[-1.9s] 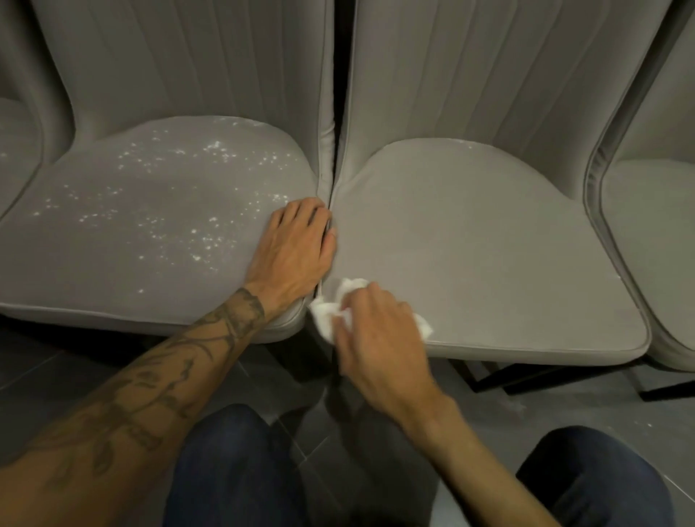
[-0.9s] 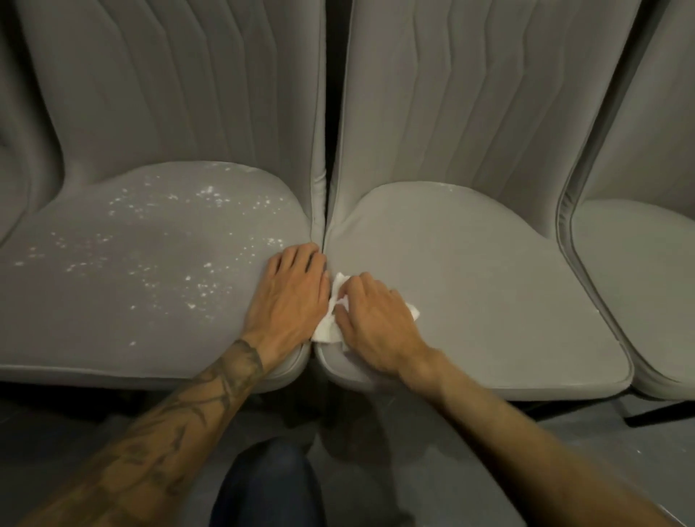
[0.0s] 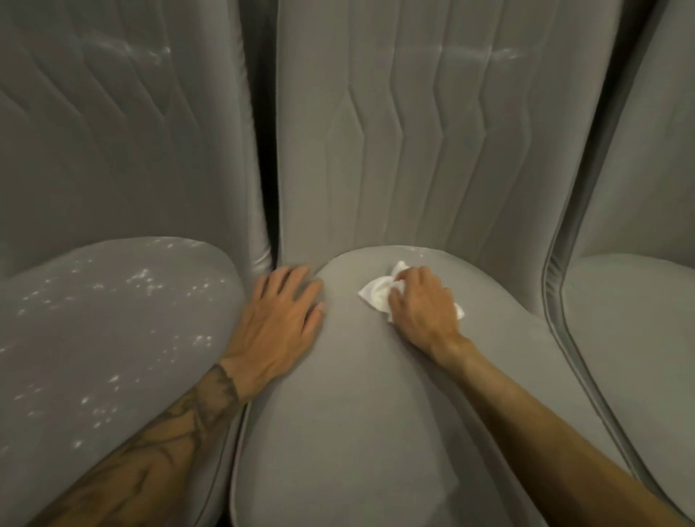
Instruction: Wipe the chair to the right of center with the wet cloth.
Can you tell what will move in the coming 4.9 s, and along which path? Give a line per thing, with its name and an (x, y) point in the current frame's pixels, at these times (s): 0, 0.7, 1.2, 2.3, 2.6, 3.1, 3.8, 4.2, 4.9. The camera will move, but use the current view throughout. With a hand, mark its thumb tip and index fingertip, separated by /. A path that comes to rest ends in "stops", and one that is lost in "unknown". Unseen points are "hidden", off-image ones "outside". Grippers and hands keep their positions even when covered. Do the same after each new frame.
white wet cloth: (400, 292) (471, 282) (474, 281) (435, 263) (416, 260) (429, 259) (421, 258) (381, 257) (362, 264)
right hand: (397, 287)/(404, 282) (467, 274)/(473, 274) (469, 276)/(475, 275) (433, 262)/(433, 253) (411, 262)/(409, 259) (424, 254)/(422, 246) (414, 252)/(411, 245) (377, 256)/(374, 241) (351, 264)/(349, 246)

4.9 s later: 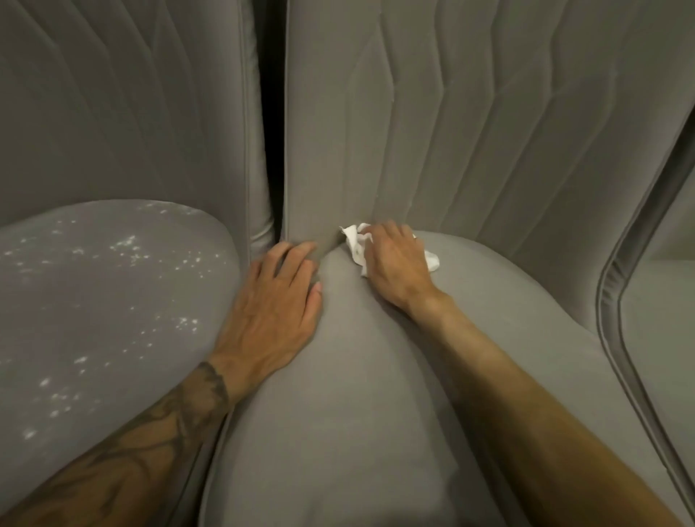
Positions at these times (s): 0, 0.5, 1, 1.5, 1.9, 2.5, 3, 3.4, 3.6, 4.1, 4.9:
white wet cloth: (380, 249) (344, 274) (340, 285) (427, 272) (356, 264) (374, 232) (523, 1) (579, 8) outside outside outside
left hand: (314, 282)/(310, 270) (295, 285)/(304, 275) (286, 284)/(292, 271) (301, 286)/(292, 267) (294, 282)/(292, 268) (310, 242)/(316, 214) (352, 19)/outside outside outside outside outside
right hand: (367, 248)/(367, 226) (322, 275)/(322, 262) (320, 287)/(322, 269) (414, 283)/(411, 255) (341, 272)/(348, 242) (363, 229)/(351, 216) (492, 37)/outside (537, 38)/outside outside outside outside

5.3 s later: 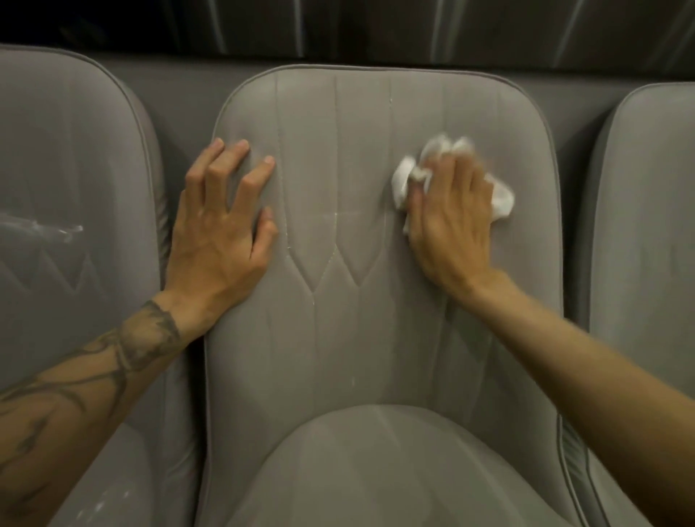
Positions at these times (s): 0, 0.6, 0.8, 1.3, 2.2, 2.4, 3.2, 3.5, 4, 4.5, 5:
white wet cloth: (447, 183) (423, 269) (446, 222) (395, 344) (395, 308) (413, 228) (388, 116) (345, 179) (337, 127) (290, 187) (310, 154)
left hand: (260, 206)/(257, 154) (261, 208)/(256, 157) (261, 207)/(255, 158) (260, 207)/(253, 156) (258, 208)/(250, 157) (262, 207)/(254, 158) (257, 209)/(250, 158) (252, 207)/(247, 156) (248, 208)/(246, 154) (245, 203)/(236, 155) (238, 209)/(236, 155)
right hand: (421, 180)/(434, 156) (403, 280)/(401, 262) (425, 224)/(434, 203) (376, 355)/(375, 345) (377, 319)/(375, 300) (404, 223)/(411, 210) (371, 108)/(381, 96) (325, 193)/(325, 174) (316, 119)/(326, 116) (266, 187)/(277, 177) (287, 150)/(297, 141)

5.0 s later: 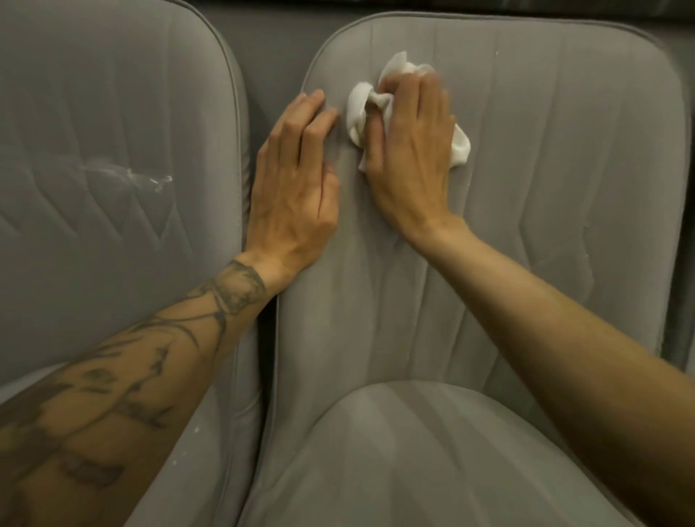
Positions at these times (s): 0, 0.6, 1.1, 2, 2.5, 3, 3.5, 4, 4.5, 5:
white wet cloth: (401, 112) (399, 162) (381, 126) (367, 131) (361, 171) (344, 262) (349, 214) (349, 195) (337, 229) (334, 251)
left hand: (321, 167)/(324, 110) (316, 170)/(324, 113) (292, 200)/(295, 135) (291, 213)/(275, 150) (289, 213)/(273, 152) (273, 213)/(273, 153) (274, 212)/(272, 154) (274, 213)/(274, 155) (276, 213)/(273, 156) (273, 287)/(271, 233)
right hand: (379, 105)/(388, 97) (369, 163)/(379, 149) (349, 121)/(363, 117) (326, 124)/(353, 120) (318, 169)/(342, 152) (311, 274)/(326, 262) (314, 214)/(332, 209) (312, 200)/(329, 190) (303, 233)/(316, 217) (303, 249)/(317, 232)

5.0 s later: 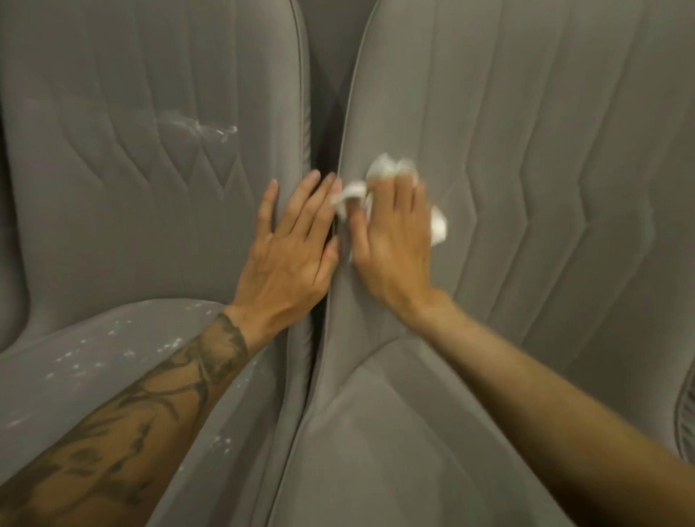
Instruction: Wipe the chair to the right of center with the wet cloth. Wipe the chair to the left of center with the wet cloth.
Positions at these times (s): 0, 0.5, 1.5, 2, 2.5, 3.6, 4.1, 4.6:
white wet cloth: (389, 201) (384, 240) (261, 431) (219, 379) (238, 360) (161, 356) (223, 368) (191, 408)
left hand: (329, 234)/(329, 182) (320, 338)/(322, 287) (168, 409)/(185, 387) (47, 373)/(66, 368) (34, 346)/(58, 344) (16, 359)/(44, 347) (17, 361)/(43, 348) (13, 360)/(39, 353)
right hand: (360, 198)/(371, 184) (358, 236)/(366, 223) (235, 411)/(258, 410) (194, 366)/(213, 364) (215, 348)/(242, 340) (148, 348)/(170, 353) (208, 349)/(231, 352) (176, 388)/(194, 394)

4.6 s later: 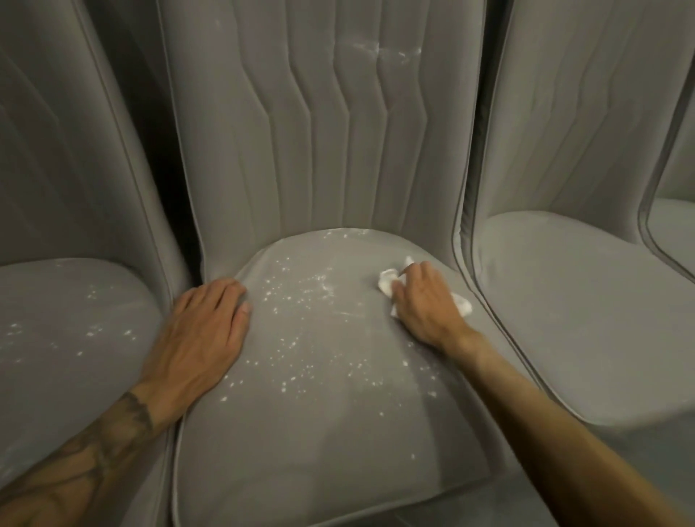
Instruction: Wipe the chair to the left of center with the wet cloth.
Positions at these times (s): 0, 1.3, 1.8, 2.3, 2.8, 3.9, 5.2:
white wet cloth: (416, 289) (320, 259) (274, 275) (268, 306) (293, 280) (379, 308) (475, 349)
left hand: (241, 306)/(243, 300) (220, 307)/(221, 305) (214, 318)/(213, 293) (202, 320)/(210, 296) stops
right hand: (400, 280)/(404, 284) (304, 251)/(313, 251) (255, 272)/(265, 271) (244, 303)/(256, 300) (274, 271)/(286, 267) (359, 301)/(365, 299) (464, 332)/(465, 338)

